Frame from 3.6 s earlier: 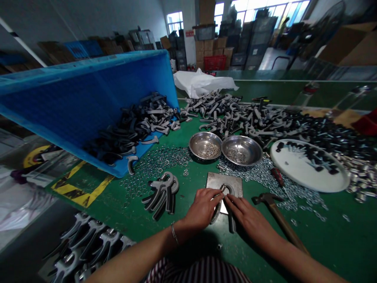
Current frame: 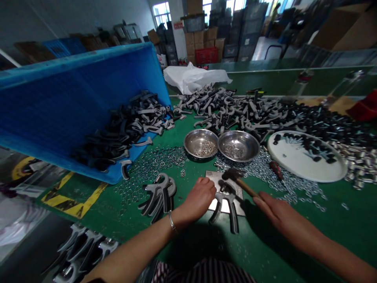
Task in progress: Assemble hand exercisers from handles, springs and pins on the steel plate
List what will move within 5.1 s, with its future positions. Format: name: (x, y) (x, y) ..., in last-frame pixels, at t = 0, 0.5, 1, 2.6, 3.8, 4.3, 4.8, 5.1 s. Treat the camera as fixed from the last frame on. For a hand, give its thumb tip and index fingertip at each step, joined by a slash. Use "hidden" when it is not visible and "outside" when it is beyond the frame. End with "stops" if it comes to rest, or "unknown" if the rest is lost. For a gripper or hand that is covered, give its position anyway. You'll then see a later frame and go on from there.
grey and black hand exerciser: (226, 198) (220, 200) (159, 192) stops
wooden-handled claw hammer: (246, 187) hidden hidden (285, 219) stops
grey and black curved handle: (124, 167) (124, 167) (124, 167) (124, 167) hidden hidden (194, 187) (207, 193)
steel coil spring: hidden hidden hidden (249, 193) (240, 201) (229, 193) (232, 196) (223, 203)
left hand: (215, 195)/(213, 196) (210, 198)/(208, 196) (142, 189)/(144, 177) (229, 181)/(227, 182) unknown

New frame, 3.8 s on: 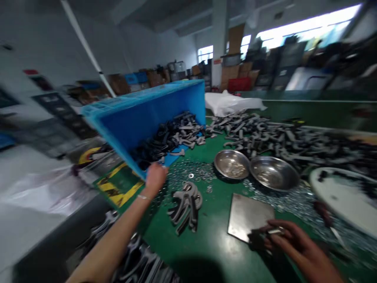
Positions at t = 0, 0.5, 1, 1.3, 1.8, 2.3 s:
grey and black curved handle: hidden hidden (214, 206) (228, 217) (234, 239) (226, 237)
steel coil spring: (274, 231) (261, 220) (266, 224) (256, 229) (232, 221) (223, 223)
right hand: (269, 234)/(265, 226) (261, 225)/(258, 219) (260, 227)/(258, 221) (256, 229)/(254, 224) (247, 208)/(243, 208) (213, 184)/(210, 185)

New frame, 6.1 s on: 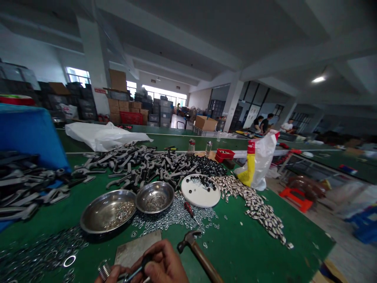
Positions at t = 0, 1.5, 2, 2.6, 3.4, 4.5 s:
black-knobbed adjusting screw: (140, 267) outside outside outside outside outside
right hand: (148, 268)/(147, 258) outside outside outside outside outside

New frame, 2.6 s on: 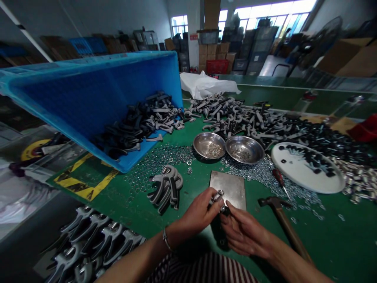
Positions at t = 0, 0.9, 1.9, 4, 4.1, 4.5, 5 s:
wooden-handled claw hammer: (286, 224) (286, 224) (286, 224) hidden (263, 203) (270, 211) (275, 204)
grey and black curved handle: (213, 203) (212, 211) (226, 208) hidden (224, 188) stops
steel coil spring: (218, 196) (217, 205) (232, 203) hidden (235, 188) stops
black-knobbed adjusting screw: (224, 211) (225, 216) (236, 210) hidden hidden hidden hidden
left hand: (221, 200)/(219, 202) (222, 206)/(221, 207) (236, 201)/(234, 201) (243, 154)/(244, 157) (245, 153)/(247, 156) (235, 166)/(236, 166) (231, 179)/(227, 180)
right hand: (227, 202)/(220, 224) (226, 210)/(220, 235) (236, 204)/(232, 222) unknown

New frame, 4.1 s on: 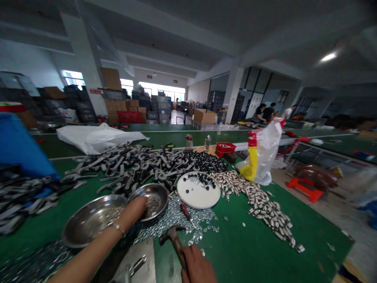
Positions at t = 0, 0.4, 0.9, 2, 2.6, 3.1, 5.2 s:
wooden-handled claw hammer: (180, 251) (176, 262) (173, 254) (166, 250) (175, 255) stops
grey and black curved handle: (125, 276) (125, 276) (128, 274) (129, 276) (133, 266) (135, 259) (135, 282)
steel coil spring: (139, 263) (139, 263) (141, 260) (141, 273) (146, 253) (150, 240) (146, 257)
grey and black hooked handle: hidden hidden hidden hidden hidden (121, 183) (148, 245)
left hand: (149, 203)/(152, 205) (130, 232)/(132, 231) (128, 255)/(123, 261) outside/(119, 247) (128, 177)/(126, 180) (118, 184)/(120, 179) (141, 262)/(132, 256)
right hand: (188, 270)/(179, 246) (176, 260)/(178, 267) (171, 256)/(174, 261) (167, 254)/(171, 256) unknown

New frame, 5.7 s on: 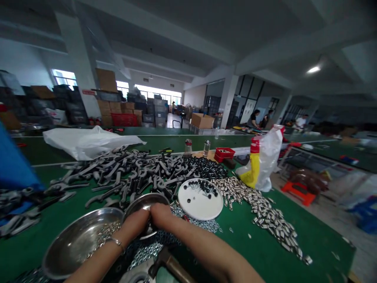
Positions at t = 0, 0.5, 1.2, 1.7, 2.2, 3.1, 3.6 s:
wooden-handled claw hammer: (177, 270) (177, 270) (179, 271) (180, 271) (172, 282) outside outside
red-handled screwdriver: (188, 223) (188, 223) (188, 223) (188, 223) (188, 223) (187, 221) (140, 257)
grey and black hooked handle: (138, 273) (138, 273) (142, 271) (148, 264) (142, 270) outside outside
left hand: (145, 216)/(150, 216) (130, 240)/(133, 235) outside outside outside outside outside

